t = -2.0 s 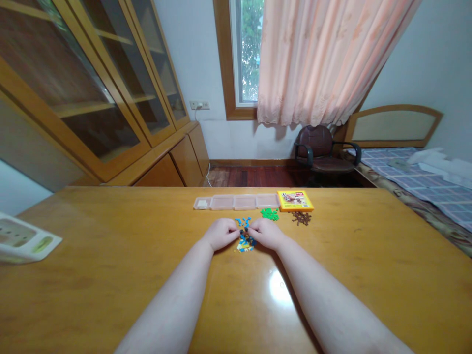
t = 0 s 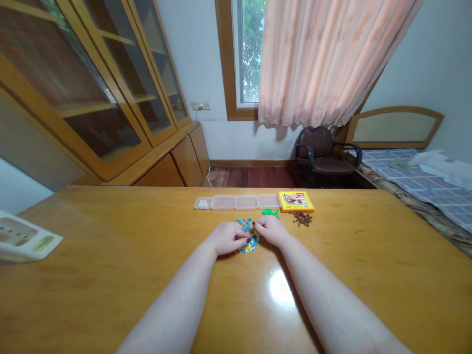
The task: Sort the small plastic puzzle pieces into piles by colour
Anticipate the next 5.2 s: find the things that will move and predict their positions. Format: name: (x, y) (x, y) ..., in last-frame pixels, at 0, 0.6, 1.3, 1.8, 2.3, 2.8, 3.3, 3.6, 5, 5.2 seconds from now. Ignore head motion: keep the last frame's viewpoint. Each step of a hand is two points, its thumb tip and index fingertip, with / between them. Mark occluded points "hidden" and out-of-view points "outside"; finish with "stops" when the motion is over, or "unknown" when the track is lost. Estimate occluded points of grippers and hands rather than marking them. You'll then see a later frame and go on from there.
left hand: (246, 241)/(248, 243) (246, 240)/(242, 247) (247, 240)/(251, 239) (245, 234)/(242, 241) (244, 231)/(240, 239) (244, 233)/(240, 241) (242, 228)/(238, 236) (240, 225)/(236, 234) (241, 224)/(236, 233) (242, 228)/(238, 237)

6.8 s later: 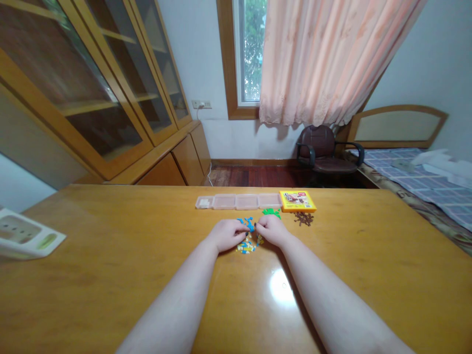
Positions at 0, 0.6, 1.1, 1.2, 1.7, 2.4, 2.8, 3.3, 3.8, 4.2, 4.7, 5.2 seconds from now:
left hand: (245, 235)/(251, 233) (246, 235)/(246, 239) (246, 235)/(237, 243) (246, 236)/(237, 244) (246, 237)/(237, 246) (243, 229)/(238, 238) (247, 235)/(240, 244) (243, 229)/(237, 238) (240, 219)/(235, 231) (245, 231)/(237, 240) (242, 238)/(232, 246) (242, 237)/(234, 246)
right hand: (257, 226)/(263, 236) (257, 227)/(263, 236) (257, 225)/(263, 235) (257, 224)/(263, 235) (253, 236)/(255, 245) (255, 228)/(260, 239) (254, 233)/(256, 242) (251, 234)/(254, 244) (244, 239)/(253, 248) (250, 234)/(254, 243) stops

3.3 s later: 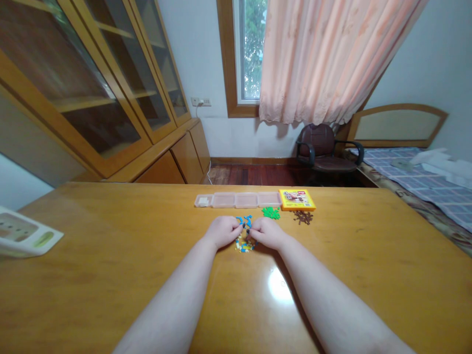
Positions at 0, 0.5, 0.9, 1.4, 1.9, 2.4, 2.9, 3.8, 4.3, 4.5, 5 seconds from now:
left hand: (242, 227)/(236, 236) (239, 218)/(234, 229) (244, 229)/(236, 239) (241, 237)/(231, 244) (241, 236)/(233, 245) (240, 237)/(231, 245) (240, 238)/(232, 246) (241, 240)/(237, 246) (242, 250)/(230, 255) (239, 245)/(230, 251) (240, 245)/(234, 253)
right hand: (250, 233)/(253, 242) (243, 238)/(251, 247) (249, 232)/(253, 242) (249, 235)/(254, 245) (249, 232)/(255, 242) (249, 232)/(255, 242) (247, 239)/(253, 248) (257, 227)/(257, 236) (258, 233)/(259, 242) (257, 234)/(257, 242) (256, 227)/(261, 236)

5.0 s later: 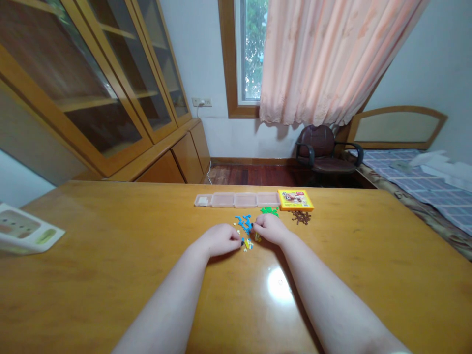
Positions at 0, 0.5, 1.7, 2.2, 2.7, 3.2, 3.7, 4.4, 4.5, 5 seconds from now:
left hand: (239, 244)/(233, 252) (241, 242)/(249, 242) (243, 247)/(252, 247) (244, 249)/(252, 249) (245, 251)/(253, 252) (243, 249)/(251, 249) (237, 236)/(245, 229) (231, 229)/(239, 226) (230, 229)/(239, 226) (230, 238)/(242, 236)

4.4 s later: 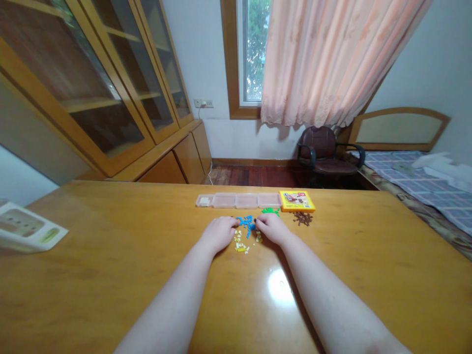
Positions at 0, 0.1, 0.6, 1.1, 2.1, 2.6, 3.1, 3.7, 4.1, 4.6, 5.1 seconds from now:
blue plastic puzzle pieces: (247, 223) (247, 223) (247, 224) (247, 224) (246, 221) (245, 219) (245, 216) stops
left hand: (232, 229)/(241, 227) (232, 230)/(241, 227) (232, 239)/(243, 237) (232, 236)/(244, 235) (235, 236)/(246, 235) (234, 230)/(245, 227) (235, 233)/(244, 223) (242, 233)/(250, 226) (239, 228)/(243, 223) (243, 233)/(250, 231) (237, 223)/(240, 224)
right hand: (256, 222)/(261, 232) (257, 222)/(260, 232) (256, 228)/(253, 236) (256, 232)/(252, 239) (254, 225)/(252, 232) (255, 221)/(253, 227) (252, 225)/(249, 227) (251, 231)/(244, 229) (253, 223)/(253, 228) (257, 216)/(255, 221) (256, 216)/(257, 222)

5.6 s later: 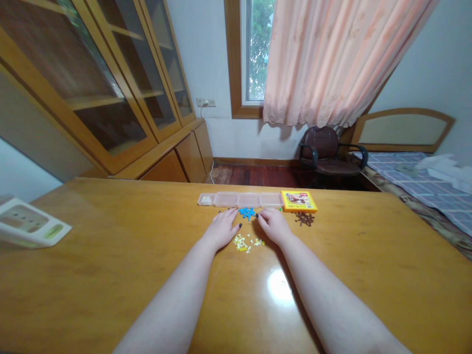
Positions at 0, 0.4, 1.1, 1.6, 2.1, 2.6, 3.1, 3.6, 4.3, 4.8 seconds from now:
yellow and white plastic puzzle pieces: (245, 243) (245, 243) (255, 238) (248, 226) (234, 221) (221, 218) (223, 217) (224, 218) (223, 214) (224, 213)
left hand: (240, 225)/(239, 212) (243, 229)/(239, 212) (281, 268)/(276, 238) (260, 255)/(255, 231) (234, 223)/(231, 203) (229, 242)/(225, 219) (223, 223)/(220, 205) (229, 229)/(220, 212) (234, 242)/(227, 221) (223, 230)/(219, 213)
right hand: (258, 215)/(259, 223) (258, 215)/(258, 222) (261, 212)/(257, 215) (259, 212)/(258, 220) (252, 220)/(253, 228) (247, 235)/(251, 242) (234, 227)/(237, 230) (231, 222)/(233, 228) (234, 220)/(233, 217) (234, 221)/(231, 216)

